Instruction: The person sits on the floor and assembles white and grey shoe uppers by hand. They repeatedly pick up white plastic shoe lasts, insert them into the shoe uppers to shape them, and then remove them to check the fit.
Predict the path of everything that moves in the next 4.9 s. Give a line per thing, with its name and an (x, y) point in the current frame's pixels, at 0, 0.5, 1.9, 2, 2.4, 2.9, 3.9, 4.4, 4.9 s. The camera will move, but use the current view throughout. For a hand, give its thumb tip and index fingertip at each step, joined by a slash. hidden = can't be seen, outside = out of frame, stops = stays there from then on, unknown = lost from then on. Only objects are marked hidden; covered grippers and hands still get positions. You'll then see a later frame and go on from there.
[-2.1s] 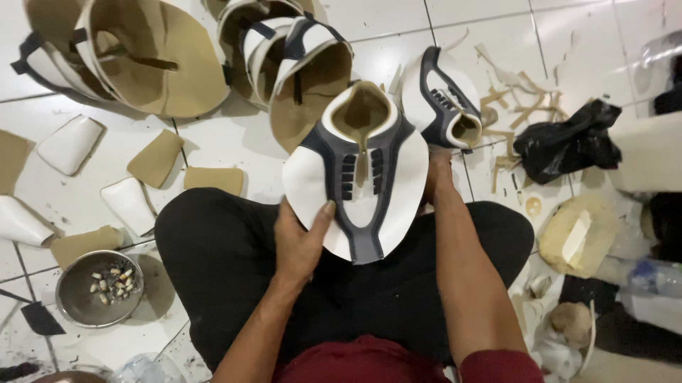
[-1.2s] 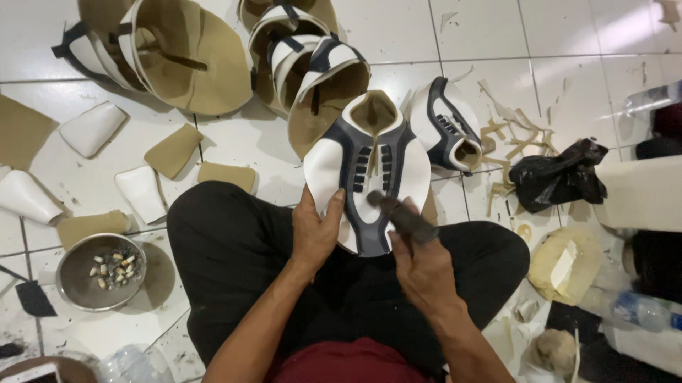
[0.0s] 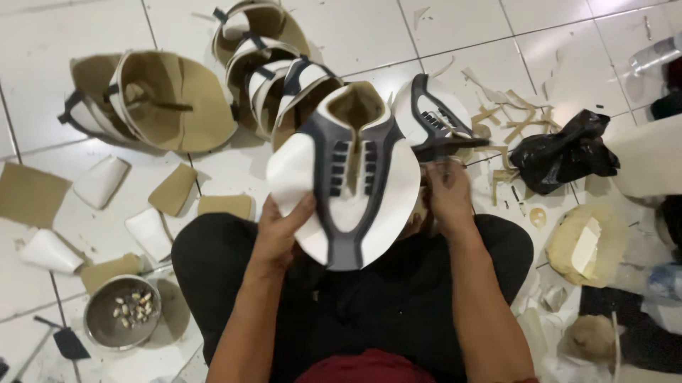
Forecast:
white and grey shoe upper: (346, 176) (352, 245) (373, 266) (370, 262) (372, 256) (368, 223) (381, 210) (351, 289) (421, 201)
hammer: (448, 154) (377, 160) (372, 177) stops
left hand: (320, 205)/(312, 183) (305, 257)/(308, 224) (343, 301)/(351, 260) (343, 299)/(350, 258) (342, 290)/(344, 258) (366, 271)/(367, 254) (328, 243)/(338, 220) (311, 288)/(323, 279) (292, 238)/(346, 241)
right hand: (429, 172)/(433, 169) (377, 176)/(377, 180) (459, 286)/(430, 240) (454, 290)/(426, 249) (434, 281)/(425, 248) (406, 266)/(406, 233) (426, 251)/(439, 216) (449, 275)/(438, 223) (508, 210)/(502, 191)

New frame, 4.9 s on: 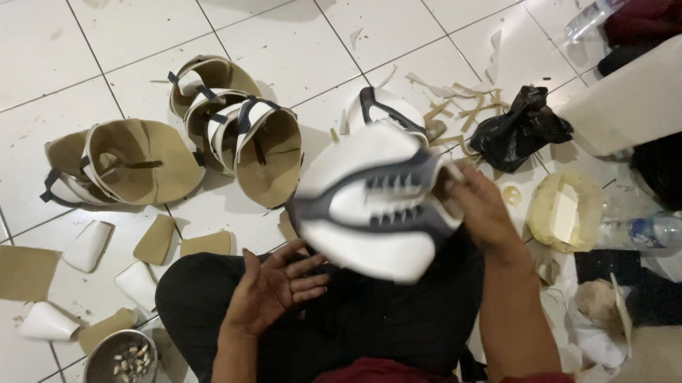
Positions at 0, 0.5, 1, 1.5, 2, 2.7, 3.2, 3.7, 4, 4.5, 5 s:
white and grey shoe upper: (378, 202) (405, 135) (394, 136) (392, 133) (397, 137) stops
left hand: (248, 259)/(305, 253) (307, 278)/(323, 276) (328, 279)/(330, 275) (325, 280)/(327, 277) (329, 283)/(329, 276) (329, 286)/(332, 283) (329, 288)/(330, 277) (305, 285)/(307, 287) (237, 211)/(236, 210) (188, 146)/(189, 145) (184, 96)/(187, 102)
right hand: (446, 191)/(438, 176) (442, 178)/(448, 168) (413, 175)/(437, 149) (419, 167)/(427, 155) (356, 180)/(366, 173) (306, 211)/(320, 212) (298, 206)/(302, 219) (303, 205)/(310, 219) (302, 210)/(297, 222) (290, 209)/(288, 222) (296, 210)/(290, 220)

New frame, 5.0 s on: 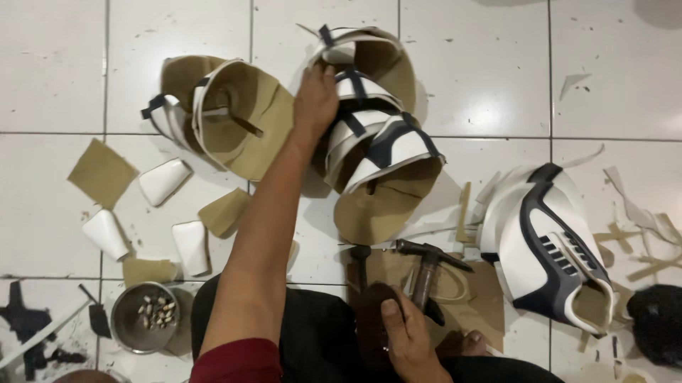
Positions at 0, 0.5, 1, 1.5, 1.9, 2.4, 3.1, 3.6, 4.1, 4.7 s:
white and grey shoe upper: (368, 57) outside (213, 310) outside outside outside (413, 359) (411, 338) (414, 327) (400, 340)
left hand: (330, 72)/(328, 75) (339, 41)/outside (119, 317)/(3, 316) outside outside outside outside/(375, 367) (361, 355)/(367, 324) (370, 380)/(371, 332) (358, 377)/(363, 328)
right hand: (389, 305)/(371, 294) (397, 299)/(395, 321) (395, 356)/(404, 319) outside outside outside/(514, 339) outside/(458, 337) (468, 365)/(462, 326) (441, 367)/(455, 326) outside/(440, 341)

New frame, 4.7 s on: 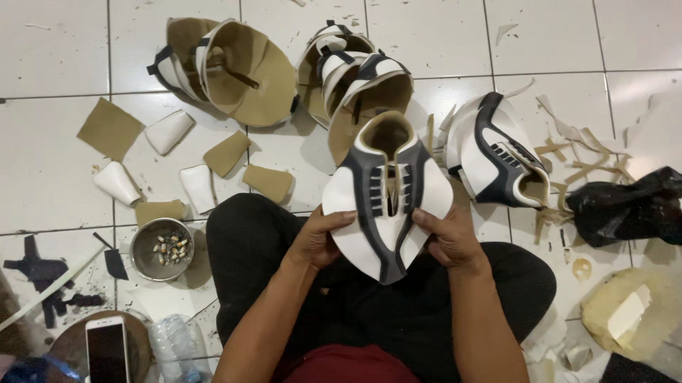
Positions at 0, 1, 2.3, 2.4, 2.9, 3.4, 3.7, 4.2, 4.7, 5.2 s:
white and grey shoe upper: (388, 196) (382, 199) (458, 165) (459, 158) (406, 156) stops
white and tan padded shoe tongue: (269, 183) (269, 183) (269, 153) (273, 157) (310, 206) (387, 226) (381, 226) (381, 223) (384, 219) (387, 216)
left hand: (358, 226)/(359, 198) (357, 215)/(355, 196) (278, 167)/(275, 160) (271, 157)/(264, 147) (300, 194)/(295, 183) (384, 250)/(376, 236) (381, 241)/(374, 236) (381, 242)/(374, 234) (379, 237)/(370, 233) (380, 236)/(374, 230)
right hand: (408, 219)/(418, 187) (410, 227)/(412, 195) (482, 176)/(478, 157) (484, 171)/(478, 151) (467, 193)/(478, 184) (392, 240)/(389, 230) (379, 248)/(377, 235) (378, 240)/(377, 237) (386, 234)/(388, 240) (378, 243)/(384, 240)

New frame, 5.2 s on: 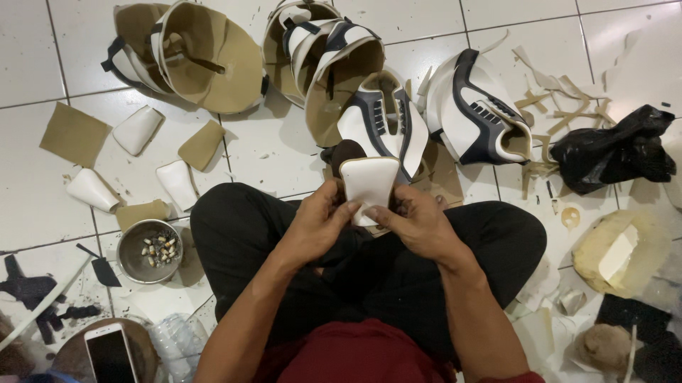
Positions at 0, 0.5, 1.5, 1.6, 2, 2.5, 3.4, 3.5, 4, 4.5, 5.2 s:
white and grey shoe upper: (384, 123) (384, 123) (384, 123) (384, 123) (383, 128) (419, 126) (371, 166) (366, 166) (362, 165) (360, 171) (361, 163)
white and tan padded shoe tongue: (369, 187) (356, 201) (344, 159) (343, 159) (341, 155) (347, 156) hidden hidden hidden hidden hidden
left hand: (364, 208)/(358, 203) (362, 240)/(360, 211) (348, 192)/(326, 168) (349, 190)/(321, 164) (349, 190)/(344, 169) (351, 192)/(349, 167) (335, 186)/(328, 175) (329, 180)/(323, 167) (284, 150)/(316, 157) (347, 221)/(340, 178) (348, 194)/(345, 182)
right hand: (363, 215)/(369, 212) (363, 231)/(366, 227) (403, 161)/(400, 163) (417, 147)/(420, 145) (407, 144)/(429, 151) (432, 124)/(440, 116) (394, 206)/(398, 165) (392, 209)/(394, 173) (389, 203)/(392, 166) (382, 204)/(386, 167) (383, 194)/(386, 165)

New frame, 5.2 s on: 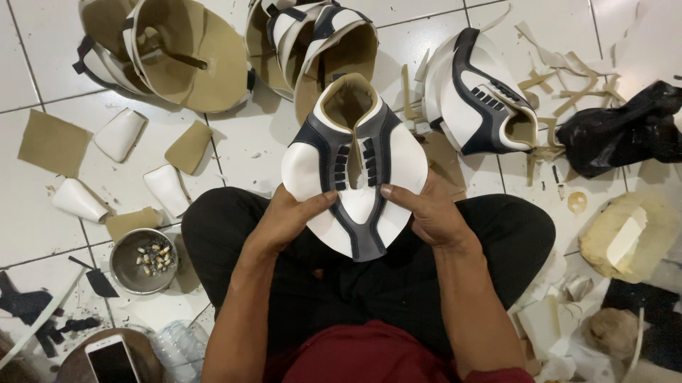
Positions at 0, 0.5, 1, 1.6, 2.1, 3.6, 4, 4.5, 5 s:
white and grey shoe upper: (355, 168) (352, 169) (354, 170) (400, 134) (443, 94) (391, 126) stops
white and tan padded shoe tongue: hidden hidden hidden (336, 173) (332, 157) (358, 221) (358, 212) (358, 221) (352, 213)
left hand: (343, 200)/(339, 185) (338, 194)/(336, 184) (334, 201)/(332, 187) (329, 197)/(342, 183) (330, 178)/(303, 158) (365, 259)/(354, 228) (363, 252)/(351, 220) (364, 250)/(346, 236) (357, 241)/(344, 229)
right hand: (380, 197)/(382, 165) (381, 195)/(378, 179) (386, 201)/(381, 185) (442, 148)/(426, 117) (449, 99)/(438, 87) (374, 250)/(379, 255) (375, 242)/(383, 248) (365, 260)/(367, 249) (369, 245)/(369, 230)

